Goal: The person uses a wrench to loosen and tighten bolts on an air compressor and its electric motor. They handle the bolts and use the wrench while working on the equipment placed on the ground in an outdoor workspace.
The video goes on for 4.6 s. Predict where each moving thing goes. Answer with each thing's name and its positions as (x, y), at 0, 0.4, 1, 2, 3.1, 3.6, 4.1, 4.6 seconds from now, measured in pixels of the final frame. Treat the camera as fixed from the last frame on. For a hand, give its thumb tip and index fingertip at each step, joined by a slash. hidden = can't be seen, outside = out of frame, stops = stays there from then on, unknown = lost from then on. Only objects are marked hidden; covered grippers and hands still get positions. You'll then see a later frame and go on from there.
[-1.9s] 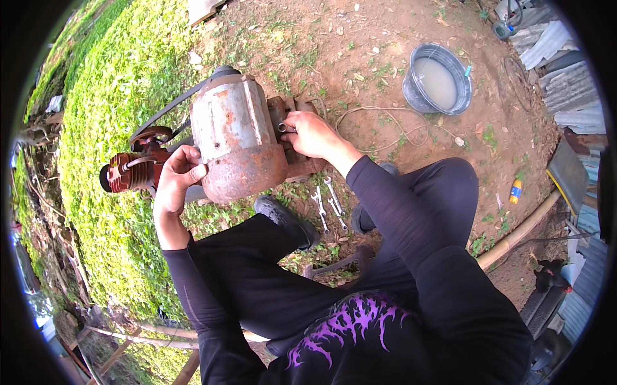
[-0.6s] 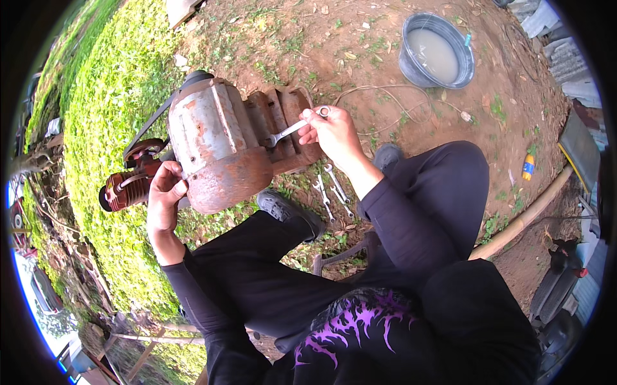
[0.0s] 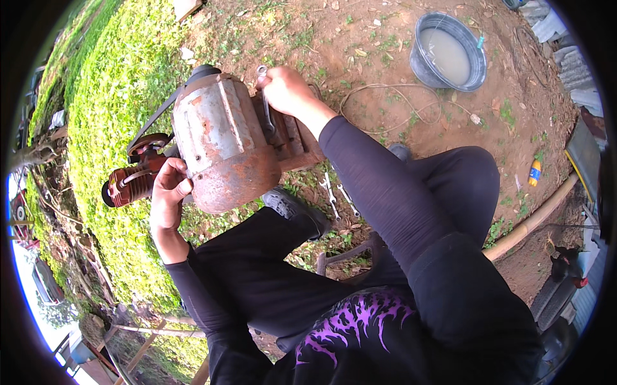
silver combination wrench: (266, 100) (298, 114) (264, 106) (287, 111) (300, 120) (282, 92) (294, 115) (299, 91)
right hand: (266, 81)/(270, 86) (306, 95)/(300, 103) (269, 83)/(272, 88) (289, 94)/(292, 98) (309, 106)/(306, 108) (287, 79)/(283, 87) (296, 101)/(297, 106) (312, 74)/(304, 80)

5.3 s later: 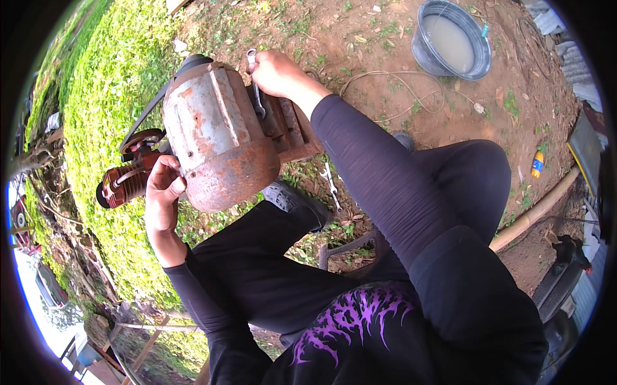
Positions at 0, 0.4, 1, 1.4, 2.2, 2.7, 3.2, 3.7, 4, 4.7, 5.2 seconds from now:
silver combination wrench: (255, 85) (296, 108) (276, 99) (298, 94) (277, 84) (280, 78) (296, 98) (291, 102) (265, 61) (264, 72) (281, 99)
right hand: (257, 71)/(260, 71) (307, 90)/(306, 92) (276, 83)/(279, 85) (306, 74)/(306, 76) (281, 66)/(284, 69) (276, 84)/(280, 84) (300, 81)/(305, 82) (296, 86)/(300, 85) (267, 68)/(273, 67) (264, 80)/(270, 78) (286, 85)/(290, 83)

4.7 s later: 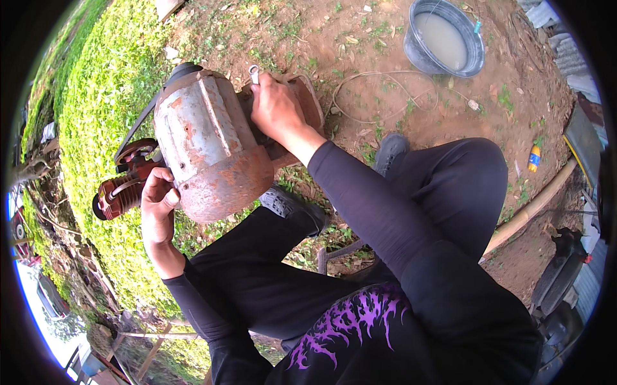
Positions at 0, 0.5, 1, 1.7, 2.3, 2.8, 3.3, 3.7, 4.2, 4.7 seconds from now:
silver combination wrench: (255, 78) (274, 104) (272, 92) (303, 92) (347, 120) (281, 123) (322, 127) (344, 130) (247, 79) (235, 72)
right hand: (256, 86)/(262, 84) (278, 90)/(282, 88) (276, 75)/(281, 75) (295, 75)/(295, 83) (317, 126)/(326, 125) (279, 139)/(276, 126) (297, 146)/(303, 142) (323, 132)/(327, 132) (255, 92)/(252, 80) (255, 88)/(255, 83)

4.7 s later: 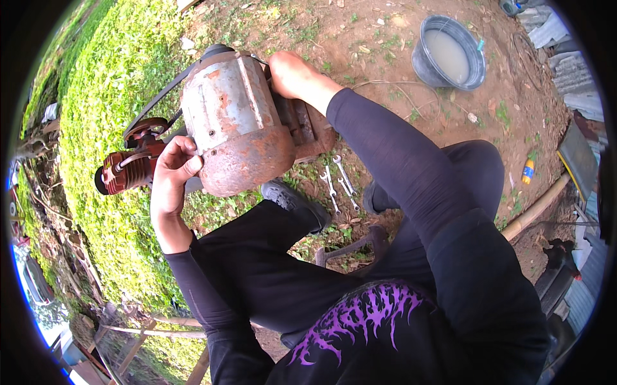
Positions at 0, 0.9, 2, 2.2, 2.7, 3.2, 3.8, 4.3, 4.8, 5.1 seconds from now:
silver combination wrench: (260, 63) (262, 68) (282, 58) (279, 62) (273, 57) (273, 72) (273, 73) (289, 57) (357, 151) (343, 107)
left hand: (202, 158)/(193, 149) (198, 163)/(189, 152) (200, 162)/(191, 148) (200, 164)/(191, 150) (202, 163)/(192, 149) (202, 163)/(192, 150) (202, 163)/(192, 150) (203, 161)/(193, 148) (194, 154)/(187, 142) (243, 196)/(201, 159)
right hand: (277, 80)/(278, 76) (266, 90)/(272, 76) (279, 80)/(282, 81) (273, 86)/(276, 83) (272, 78)/(274, 75) (272, 87)/(273, 74) (275, 85)/(274, 73) (287, 67)/(292, 73) (348, 145)/(347, 156) (331, 112)/(330, 119)

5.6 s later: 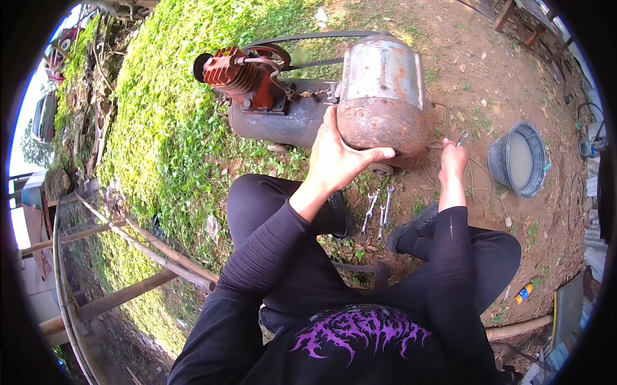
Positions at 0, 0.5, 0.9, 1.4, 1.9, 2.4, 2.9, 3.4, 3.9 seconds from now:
silver combination wrench: (461, 140) (488, 133) (483, 87) (452, 88) (445, 97) (443, 93) (441, 97) (433, 102) (466, 109)
left hand: (389, 153)/(337, 105) (407, 165)/(350, 113) (291, 165)/(296, 147) (260, 110)/(255, 103) (260, 110)/(256, 104) (334, 135)/(327, 126) (372, 121)/(377, 81) (367, 121)/(374, 75) (313, 163)/(315, 132)
right hand: (445, 138)/(444, 140) (475, 134)/(474, 137) (440, 92)/(475, 93) (410, 105)/(449, 92) (417, 109)/(439, 102) (418, 109)/(442, 99) (408, 113)/(436, 97) (396, 119)/(427, 92) (417, 113)/(455, 122)

